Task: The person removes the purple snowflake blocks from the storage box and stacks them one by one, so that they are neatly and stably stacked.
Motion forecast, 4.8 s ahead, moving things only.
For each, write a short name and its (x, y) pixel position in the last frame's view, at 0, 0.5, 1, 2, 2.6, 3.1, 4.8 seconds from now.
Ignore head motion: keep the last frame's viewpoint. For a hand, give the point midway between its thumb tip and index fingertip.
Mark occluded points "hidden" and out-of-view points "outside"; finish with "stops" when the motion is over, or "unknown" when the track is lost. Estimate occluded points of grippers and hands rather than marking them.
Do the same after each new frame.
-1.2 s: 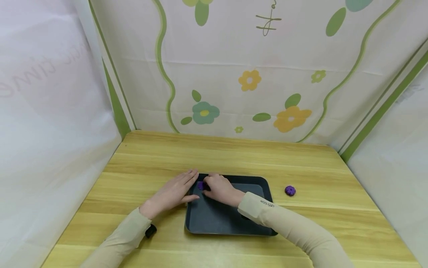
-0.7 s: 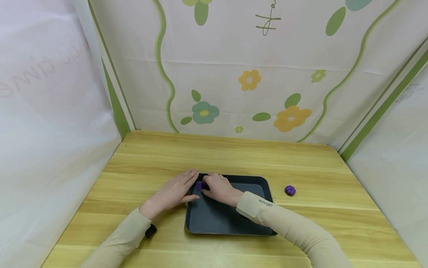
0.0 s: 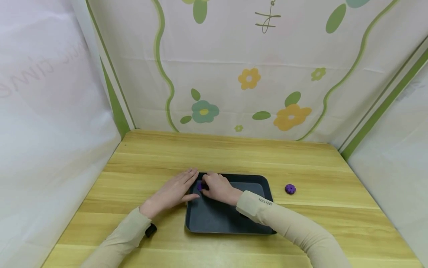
purple snowflake block: (201, 185) (202, 189) (210, 187) (241, 179) (259, 177) (271, 178) (291, 186)
right hand: (201, 189) (203, 191) (209, 189) (242, 183) (261, 181) (273, 181) (294, 191)

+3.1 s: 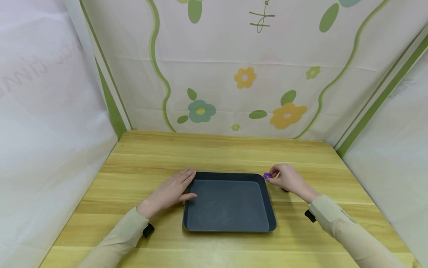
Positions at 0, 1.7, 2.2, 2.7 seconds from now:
purple snowflake block: (267, 176) (287, 183) stops
right hand: (270, 179) (290, 189) stops

